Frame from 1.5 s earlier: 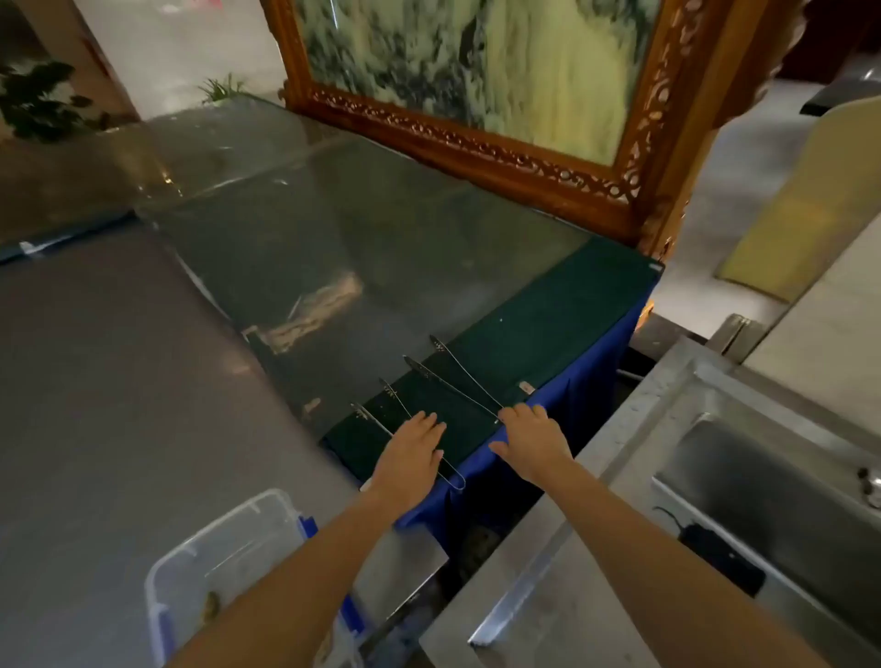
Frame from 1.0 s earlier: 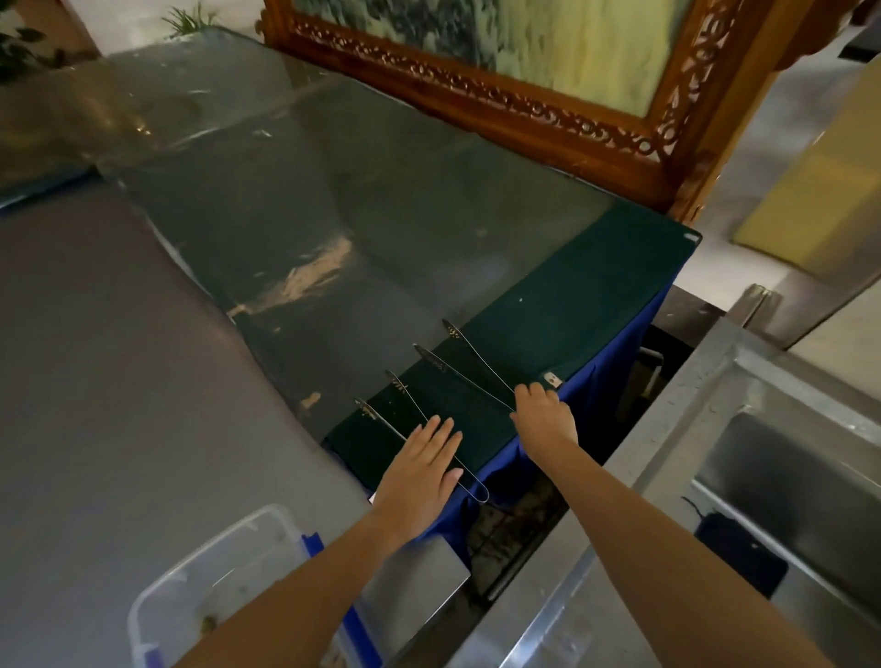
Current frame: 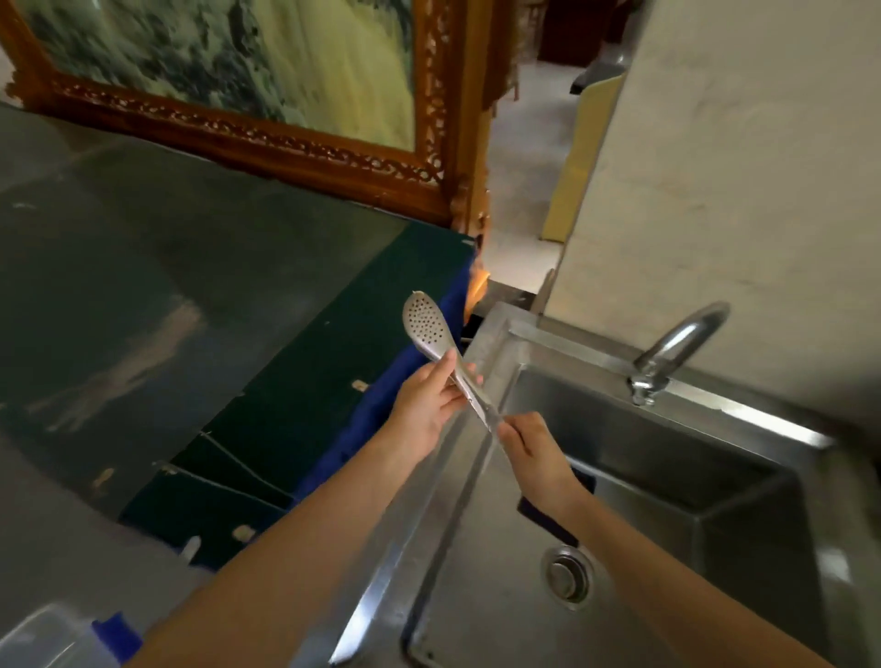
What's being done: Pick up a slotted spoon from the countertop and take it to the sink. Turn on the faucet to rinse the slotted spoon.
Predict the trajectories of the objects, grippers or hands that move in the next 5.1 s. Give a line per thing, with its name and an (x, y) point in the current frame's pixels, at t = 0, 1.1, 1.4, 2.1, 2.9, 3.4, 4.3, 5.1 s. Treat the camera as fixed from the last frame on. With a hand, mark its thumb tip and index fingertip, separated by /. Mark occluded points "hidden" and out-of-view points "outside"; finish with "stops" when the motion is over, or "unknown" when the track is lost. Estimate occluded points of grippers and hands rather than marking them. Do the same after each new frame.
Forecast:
perforated steel tongs (slotted spoon): (456, 369) (585, 457) (585, 454) (591, 455) (574, 464) (577, 458) (575, 459) (584, 445)
left hand: (452, 354)/(464, 359) (588, 434)/(591, 439) (590, 433)/(592, 437) (595, 435)/(599, 438) (578, 443)/(580, 458) (577, 433)/(584, 451) (568, 428)/(580, 450) (585, 434)/(578, 431)
right hand: (498, 421)/(491, 439) (624, 408)/(636, 375) (630, 397)/(637, 369) (633, 386)/(637, 389) (597, 402)/(594, 423) (578, 417)/(595, 418) (614, 394)/(598, 404) (582, 425)/(589, 392)

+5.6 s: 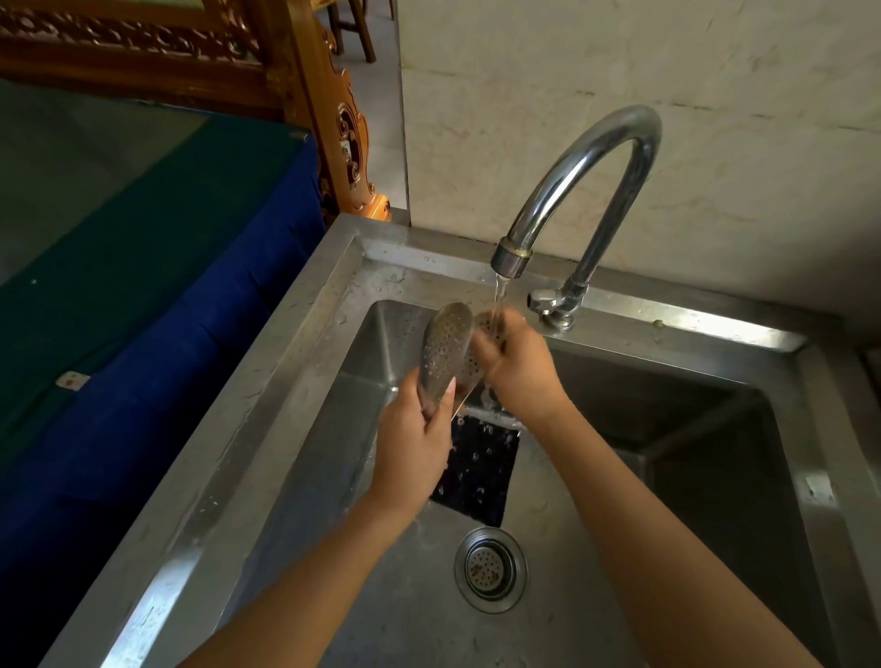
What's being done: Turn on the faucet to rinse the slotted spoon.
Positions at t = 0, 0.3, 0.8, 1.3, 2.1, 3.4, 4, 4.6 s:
perforated steel tongs (slotted spoon): (438, 410) (442, 413) (423, 426) (441, 427) (510, 358) (501, 401) (570, 387) (552, 422)
left hand: (456, 385)/(456, 389) (453, 378)/(465, 379) (423, 372)/(457, 405) (432, 349)/(486, 399) (536, 315)/(552, 295) (464, 301)/(514, 322) (488, 326)/(514, 325) (474, 343)/(504, 344)
right hand: (461, 327)/(470, 333) (475, 315)/(478, 323) (461, 335)/(457, 321) (458, 332)/(465, 328) (514, 405)/(479, 424) (505, 448)/(498, 465) (626, 412)/(639, 427) (608, 451)/(610, 453)

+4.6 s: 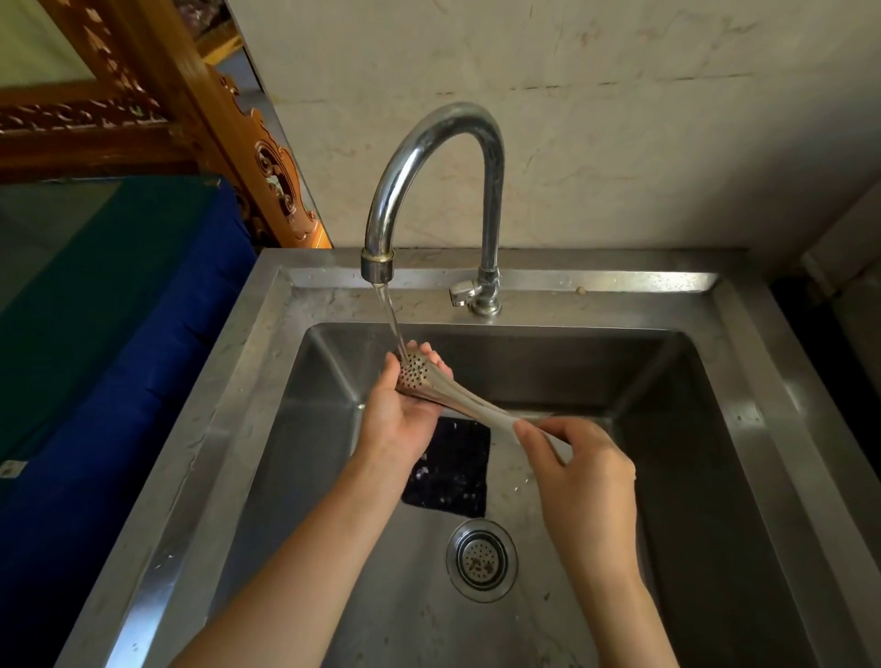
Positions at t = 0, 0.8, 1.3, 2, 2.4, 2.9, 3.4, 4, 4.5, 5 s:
perforated steel tongs (slotted spoon): (475, 406) (404, 360) (292, 318) (440, 383) (445, 405) (443, 413) (442, 392) (423, 392) (374, 354) (308, 389)
left hand: (397, 348)/(423, 342) (376, 278)/(390, 279) (224, 263)/(247, 244) (363, 306)/(414, 316) (397, 322)/(418, 326) (437, 354)/(434, 342) (438, 305)/(450, 347) (391, 311)/(417, 321) (350, 305)/(358, 289) (271, 388)/(266, 370)
right hand: (520, 423)/(527, 424) (462, 423)/(452, 437) (419, 332)/(405, 343) (479, 438)/(476, 409) (497, 492)/(496, 435) (457, 456)/(461, 473) (450, 436)/(458, 448) (430, 428)/(438, 451) (400, 388)/(413, 407) (367, 371)/(393, 356)

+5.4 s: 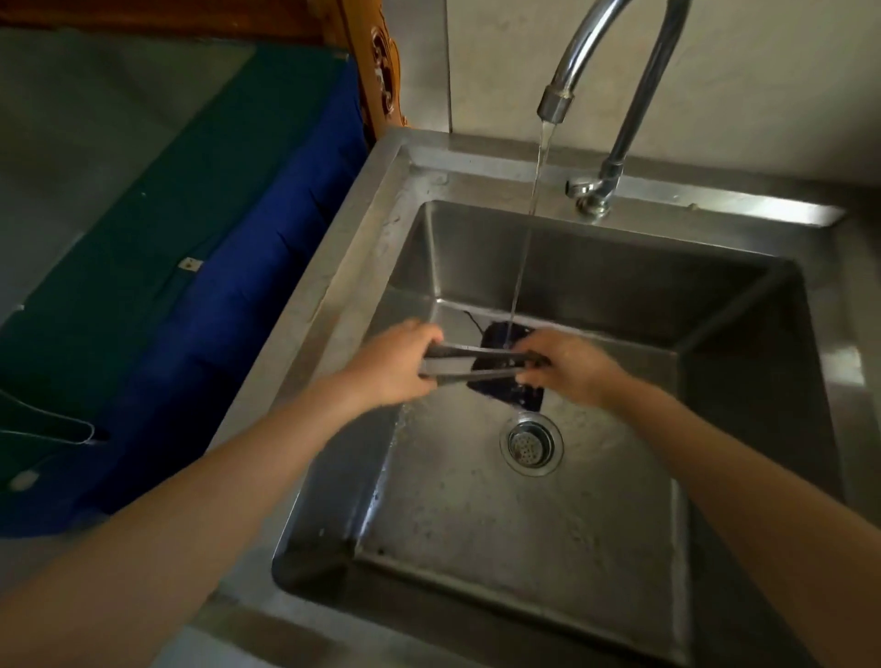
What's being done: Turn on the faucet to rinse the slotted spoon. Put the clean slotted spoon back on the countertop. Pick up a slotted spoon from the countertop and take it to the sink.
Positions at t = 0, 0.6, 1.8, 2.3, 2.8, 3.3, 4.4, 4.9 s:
perforated steel tongs (slotted spoon): (468, 364) (481, 506) hidden hidden hidden (494, 502) stops
perforated steel tongs (slotted spoon): (30, 421) (30, 421) (30, 421) (30, 421) (6, 393) (83, 199) (459, 223) (496, 299)
left hand: (439, 379)/(446, 347) (455, 502)/(468, 471) (2, 279)/(23, 268) outside outside (17, 181)/(67, 196) (469, 136)/(487, 133) (519, 253)/(527, 262)
right hand: (518, 377)/(512, 356) (526, 513)/(526, 495) (120, 285)/(147, 236) outside/(25, 340) (7, 396)/(24, 370) (116, 235)/(128, 251) (602, 207)/(603, 231) (571, 228)/(562, 247)

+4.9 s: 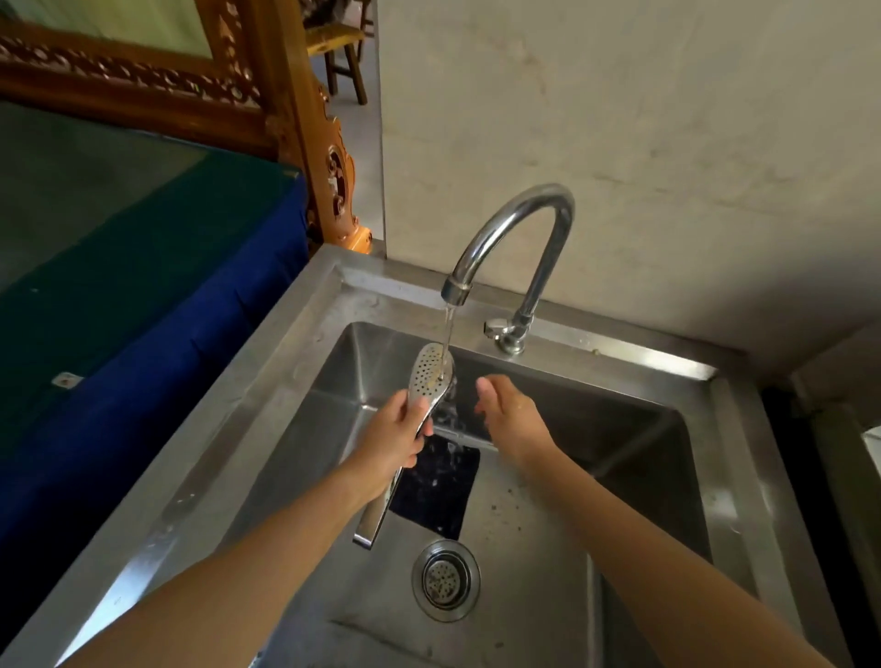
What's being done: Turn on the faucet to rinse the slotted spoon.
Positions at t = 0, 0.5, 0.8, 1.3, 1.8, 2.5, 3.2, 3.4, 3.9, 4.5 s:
perforated steel tongs (slotted spoon): (405, 441) (388, 444) (388, 437) (393, 414) (404, 416) (382, 401) (377, 399) (383, 400) (383, 407) (386, 396)
left hand: (429, 397)/(438, 406) (418, 402)/(428, 409) (414, 397)/(423, 406) (407, 378)/(420, 397) (407, 366)/(428, 385) (379, 382)/(378, 383) (364, 387)/(362, 383) (364, 387)/(365, 390) (369, 395)/(367, 398) (381, 365)/(384, 364)
right hand: (480, 377)/(474, 389) (430, 365)/(433, 372) (409, 387)/(433, 371) (427, 338)/(436, 354) (462, 326)/(438, 348) (436, 348)/(428, 348) (431, 326)/(421, 354) (403, 371)/(419, 346) (421, 341)/(421, 353) (447, 329)/(445, 336)

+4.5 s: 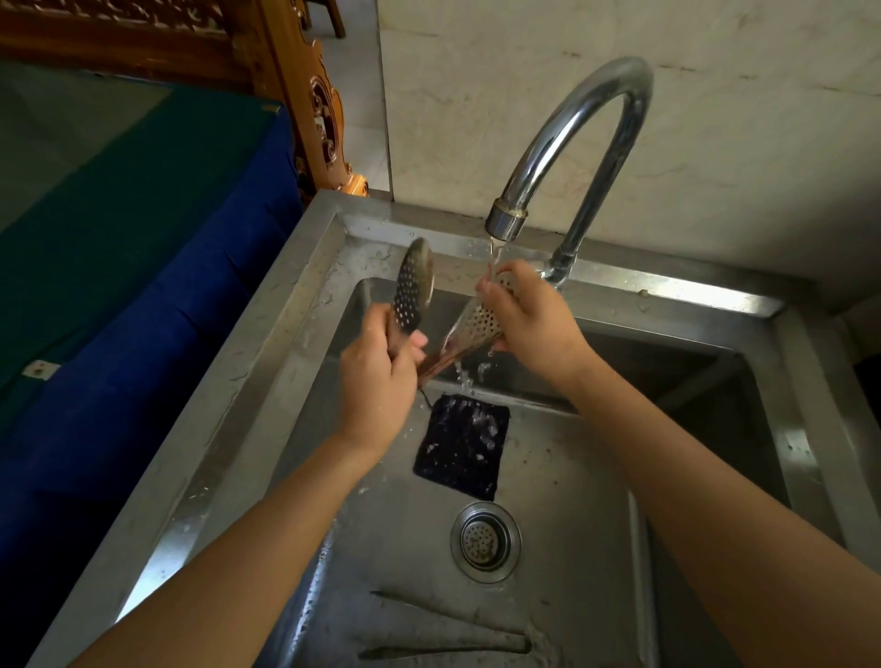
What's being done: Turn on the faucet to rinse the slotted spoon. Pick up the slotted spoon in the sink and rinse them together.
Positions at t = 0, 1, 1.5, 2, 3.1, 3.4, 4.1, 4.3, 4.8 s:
perforated steel tongs (slotted spoon): (418, 361) (468, 377) (450, 375) (445, 369) (481, 332) (447, 307) (453, 329) (479, 360) (471, 376)
left hand: (410, 324)/(412, 323) (462, 284)/(507, 345) (454, 293)/(490, 336) (474, 319)/(491, 317) (452, 230)/(505, 262) (382, 217)/(438, 235) (447, 243)/(465, 249) (513, 275)/(524, 311) (495, 287)/(508, 323)
right hand: (485, 275)/(482, 283) (482, 242)/(488, 260) (481, 241)/(496, 274) (506, 245)/(498, 275) (492, 381)/(495, 414) (509, 329)/(478, 366) (494, 377)/(486, 398) (494, 448)/(485, 448) (443, 611)/(456, 570)

